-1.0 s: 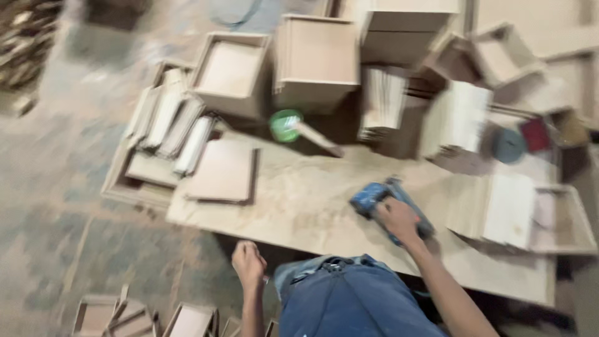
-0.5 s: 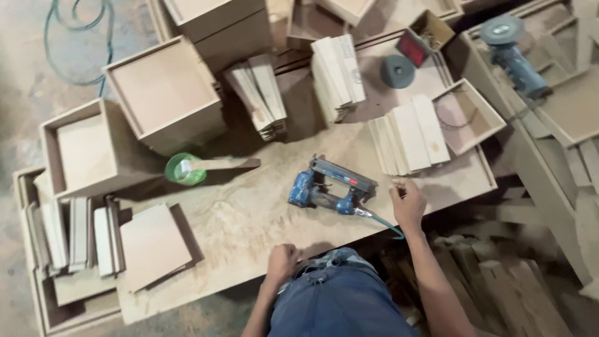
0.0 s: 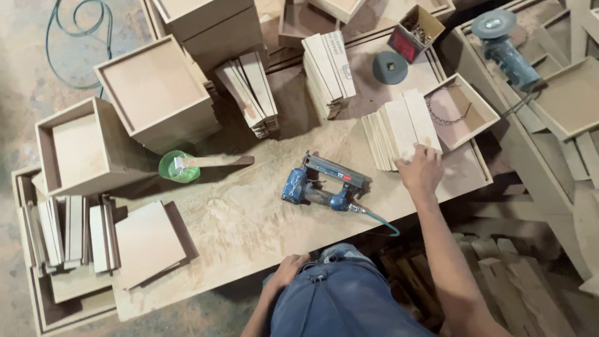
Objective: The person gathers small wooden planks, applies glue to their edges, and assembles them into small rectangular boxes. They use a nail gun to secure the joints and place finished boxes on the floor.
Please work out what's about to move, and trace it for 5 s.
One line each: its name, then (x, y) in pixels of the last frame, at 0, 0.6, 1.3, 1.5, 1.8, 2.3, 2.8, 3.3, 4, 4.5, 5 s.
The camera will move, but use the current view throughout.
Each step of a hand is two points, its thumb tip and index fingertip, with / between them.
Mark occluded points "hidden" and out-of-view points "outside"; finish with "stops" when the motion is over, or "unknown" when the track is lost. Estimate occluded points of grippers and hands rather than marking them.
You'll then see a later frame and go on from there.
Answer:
flat wooden glue stick: (215, 162) (215, 162) (215, 162) (227, 155) (229, 162) (202, 225) (187, 247) (165, 251) (187, 251) (158, 268) (165, 294)
small mitered wooden plank: (403, 128) (405, 127) (174, 254) (158, 294) (151, 280) (124, 262) (126, 266) (120, 278) (119, 282) (119, 283) (125, 274)
left hand: (306, 255)/(303, 264) (302, 259)/(305, 265) (201, 232)/(203, 227) (197, 270)/(185, 255) (208, 264)/(200, 248) (208, 240)/(197, 218) (199, 246)/(192, 226) (199, 253)/(185, 232) (190, 257)/(177, 236) (193, 259)/(181, 238) (197, 251)/(182, 237)
right hand: (398, 161)/(418, 145) (409, 159)/(417, 154) (246, 232)/(238, 215) (244, 162)/(235, 138) (252, 161)/(246, 154) (248, 223)/(236, 201) (251, 235)/(235, 218) (238, 233)/(221, 219) (251, 227)/(229, 233) (234, 246)/(214, 233) (240, 269)/(223, 258)

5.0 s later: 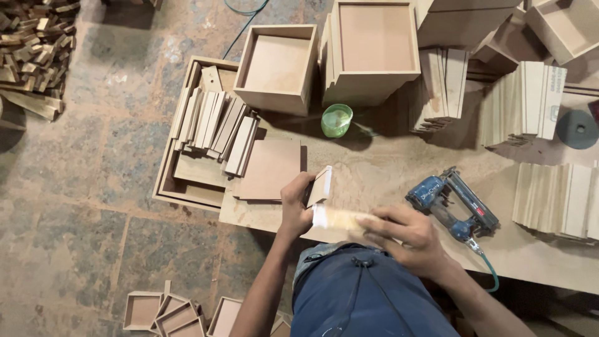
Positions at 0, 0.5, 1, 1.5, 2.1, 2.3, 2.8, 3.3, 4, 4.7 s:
flat wooden glue stick: (358, 222) (368, 132) (359, 109) (362, 113) (365, 155) (367, 160) (358, 178) (354, 183) (349, 205) (431, 169)
small mitered wooden plank: (320, 186) (305, 181) (271, 194) (282, 182) (281, 174) (280, 167) (294, 166) (294, 171) (297, 176) (330, 185)
left hand: (326, 198)/(319, 179) (311, 196)/(310, 176) (284, 193)/(268, 179) (288, 181)/(282, 169) (268, 170)/(281, 165) (261, 166)/(282, 161) (271, 171)/(294, 157) (271, 177)/(293, 161) (278, 182)/(294, 166) (326, 172)/(328, 178)
right hand: (368, 235)/(361, 218) (377, 146)/(373, 130) (345, 122)/(348, 123) (345, 126)/(348, 127) (370, 156)/(368, 154) (372, 163)/(370, 158) (367, 198)/(362, 182) (361, 204)/(360, 186) (356, 220)/(354, 201) (419, 192)/(428, 178)

